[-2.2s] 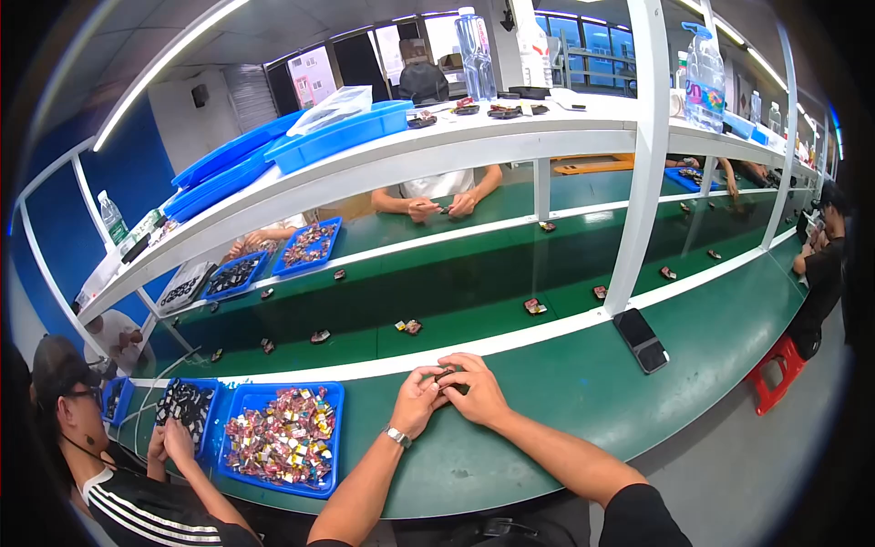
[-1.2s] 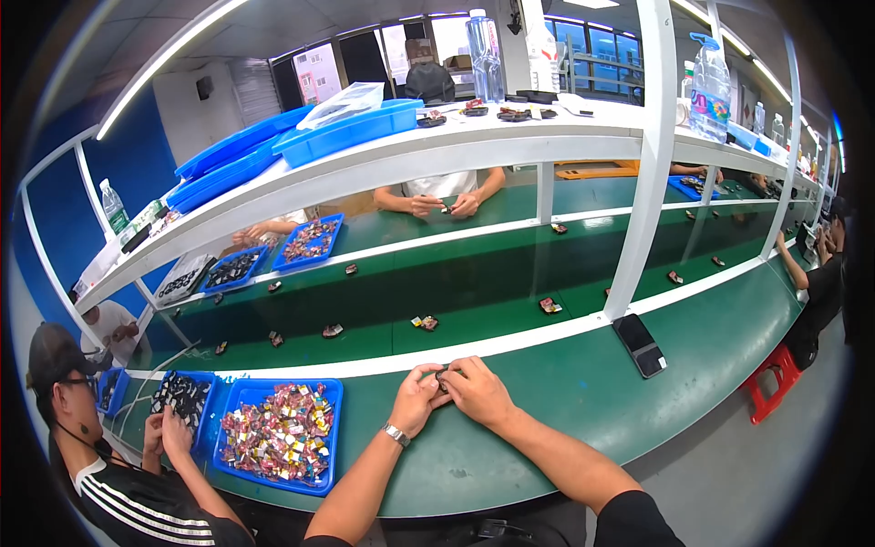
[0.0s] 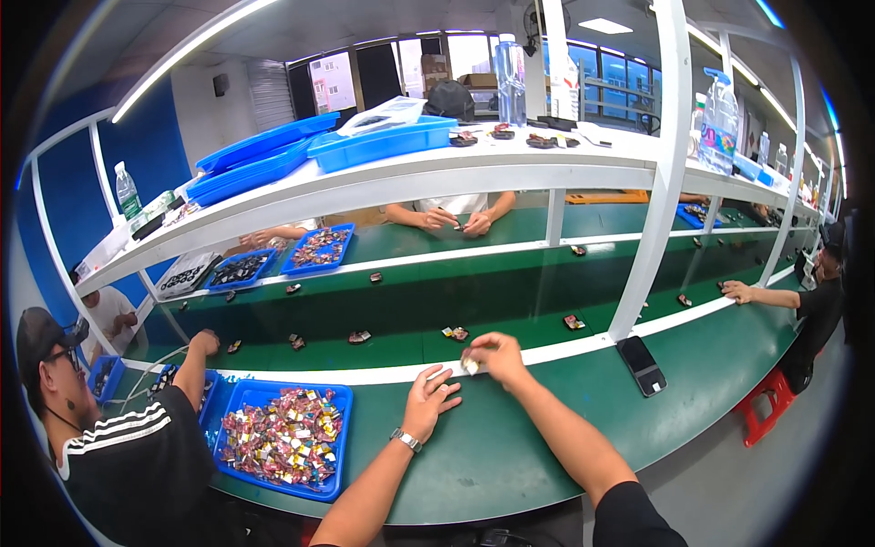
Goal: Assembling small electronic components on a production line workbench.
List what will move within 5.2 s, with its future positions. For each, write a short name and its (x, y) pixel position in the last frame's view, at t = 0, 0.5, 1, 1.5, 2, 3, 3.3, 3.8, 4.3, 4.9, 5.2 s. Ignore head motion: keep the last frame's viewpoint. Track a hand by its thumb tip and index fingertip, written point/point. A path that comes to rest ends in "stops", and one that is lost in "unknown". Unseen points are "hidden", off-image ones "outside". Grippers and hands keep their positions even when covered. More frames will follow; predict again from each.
small black wired component: (470, 362) (517, 347) (590, 318) stops
small black wired component: (457, 334) (459, 330) (462, 401) (461, 386) (462, 389) (463, 393) (460, 392) stops
left hand: (444, 386)/(443, 369) (450, 388)/(452, 378) stops
right hand: (469, 352)/(471, 347) (463, 341)/(469, 319) (468, 399)/(453, 369) (465, 395)/(459, 384) (464, 399)/(461, 391) (460, 401)/(459, 396) (459, 401)/(456, 395) (455, 403)/(450, 396) (457, 401)/(453, 394) (460, 398)/(460, 391) (459, 396)/(460, 391)

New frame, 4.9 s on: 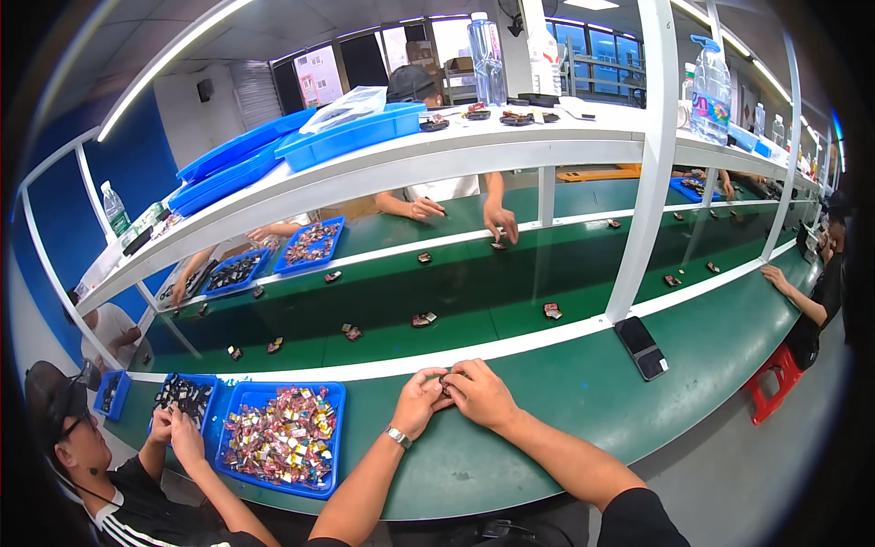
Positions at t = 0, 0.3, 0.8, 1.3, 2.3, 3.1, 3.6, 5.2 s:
small black wired component: (444, 386) (448, 383) (462, 384) (463, 338) (543, 318) stops
small black wired component: (424, 320) (424, 320) (424, 320) (424, 320) (386, 403) (428, 393) (439, 393) (442, 384)
right hand: (453, 389)/(452, 383) (452, 387)/(453, 382) (452, 384)/(451, 373) (468, 326)/(474, 321) (447, 390)/(447, 367) (457, 389)/(450, 380) (455, 389)/(454, 385) (449, 390)/(445, 384)

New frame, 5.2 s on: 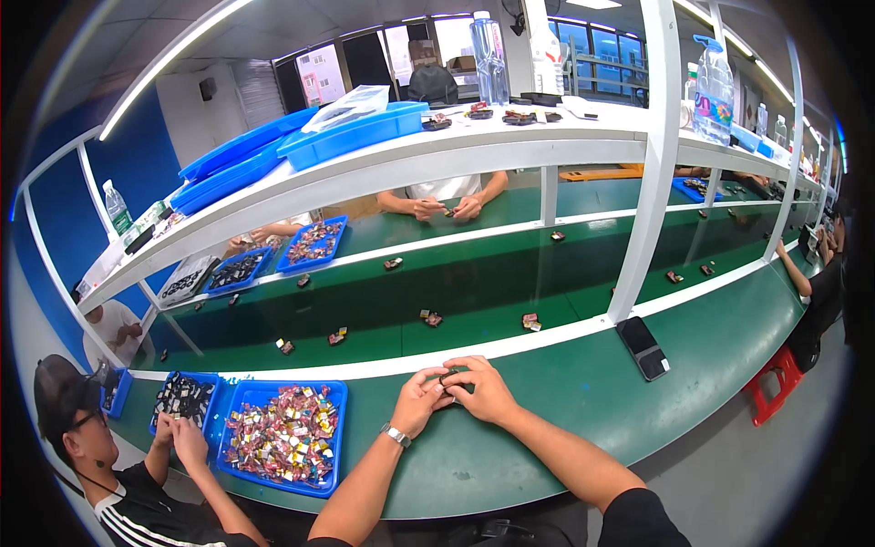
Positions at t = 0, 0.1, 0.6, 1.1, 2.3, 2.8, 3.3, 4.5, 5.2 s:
small black wired component: (446, 383) (446, 381) (449, 380) (451, 380) (440, 381) (439, 382) (429, 373) (477, 327) (477, 327)
small black wired component: (431, 319) (431, 319) (431, 319) (431, 319) (431, 319) (431, 319) (431, 319) (433, 407) (437, 394)
right hand: (451, 389)/(447, 384) (452, 389)/(447, 383) (451, 391)/(446, 382) (451, 390)/(447, 383) (454, 384)/(450, 378) (453, 388)/(448, 378) (444, 377)/(441, 363) (467, 392)/(452, 365) (459, 389)/(453, 381)

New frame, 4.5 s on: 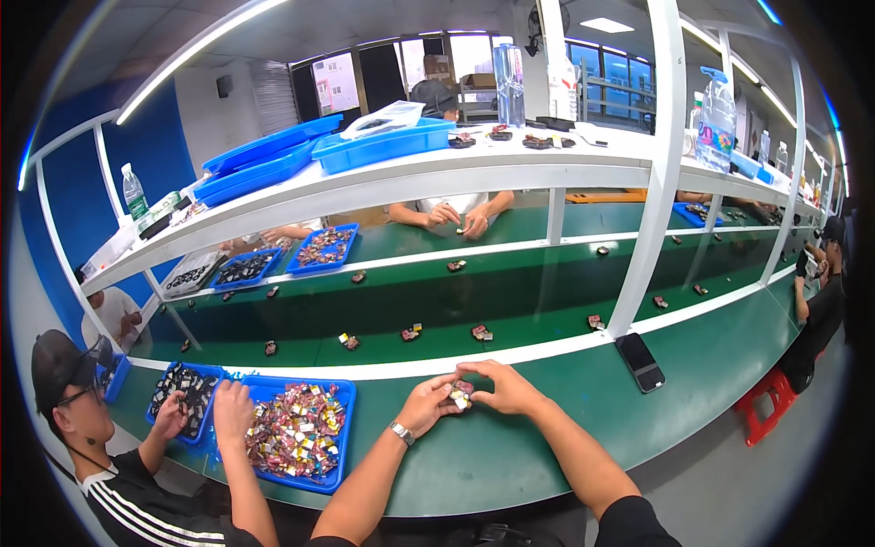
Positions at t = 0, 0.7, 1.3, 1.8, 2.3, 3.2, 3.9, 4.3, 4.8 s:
small black wired component: (459, 395) (460, 388) (465, 391) (467, 389) (465, 388) (465, 384) (465, 387) (462, 385) (457, 342)
left hand: (449, 385)/(462, 378) (450, 390)/(456, 378) (457, 398)/(459, 380) (450, 391)/(455, 379) (448, 391)/(454, 380) (445, 389)/(448, 378) (448, 390)/(452, 378) (448, 389)/(451, 377) (437, 378)/(435, 367)
right hand: (472, 399)/(460, 371) (465, 395)/(460, 387) (467, 399)/(465, 396) (461, 397)/(460, 393) (459, 397)/(455, 391) (458, 397)/(452, 390) (462, 395)/(461, 388) (459, 394)/(458, 385) (449, 352)/(455, 331)

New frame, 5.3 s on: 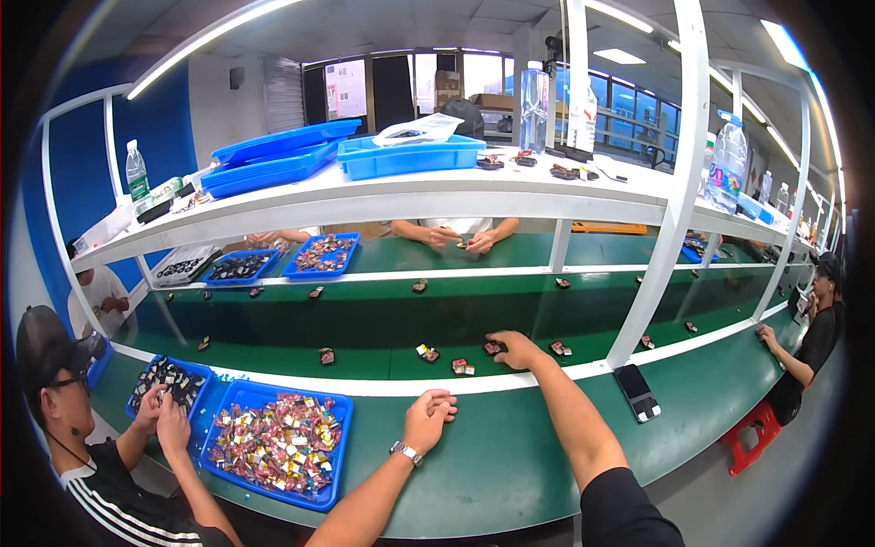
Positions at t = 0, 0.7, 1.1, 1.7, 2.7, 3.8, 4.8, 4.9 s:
small black wired component: (492, 347) (465, 404) (472, 406) (476, 410) (478, 411) (480, 403) (471, 411) (470, 412)
right hand: (494, 360)/(488, 336) (460, 411)/(460, 389) (464, 413)/(457, 404) (463, 417)/(463, 415) (459, 420)/(459, 416) (453, 416)/(448, 411) (462, 418)/(458, 411) (461, 418)/(457, 412)

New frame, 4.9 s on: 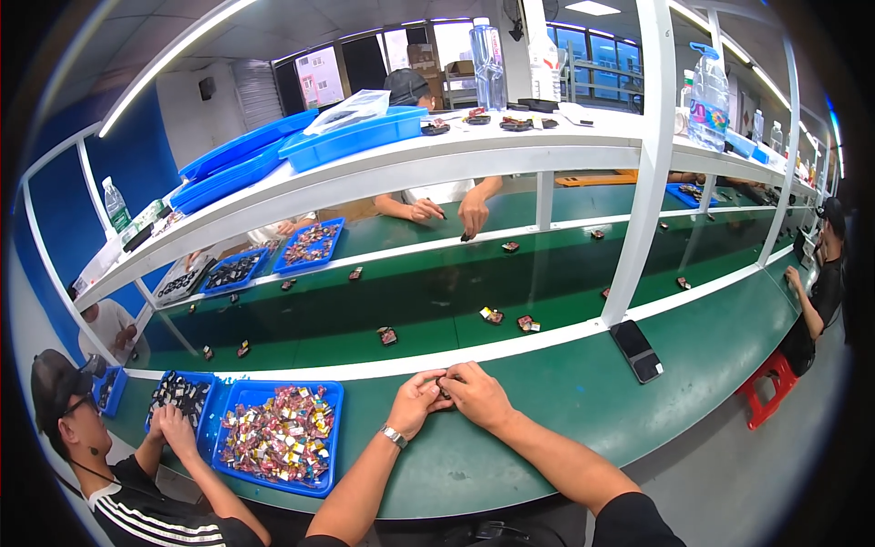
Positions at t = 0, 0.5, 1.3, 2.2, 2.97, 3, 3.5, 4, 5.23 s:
small black wired component: (443, 388) (441, 379) hidden (575, 315) stops
small black component with yellow tab: (492, 316) (492, 316) (511, 310) (445, 400) (451, 391) (451, 392) (451, 390) (451, 386) (460, 379)
right hand: (453, 392)/(449, 385) (443, 394)/(442, 380) (513, 326)/(523, 307) (457, 391)/(450, 368) (458, 395)/(456, 390) (458, 394)/(456, 389) (455, 400)/(452, 392) (451, 396)/(448, 389) (449, 395)/(441, 384)

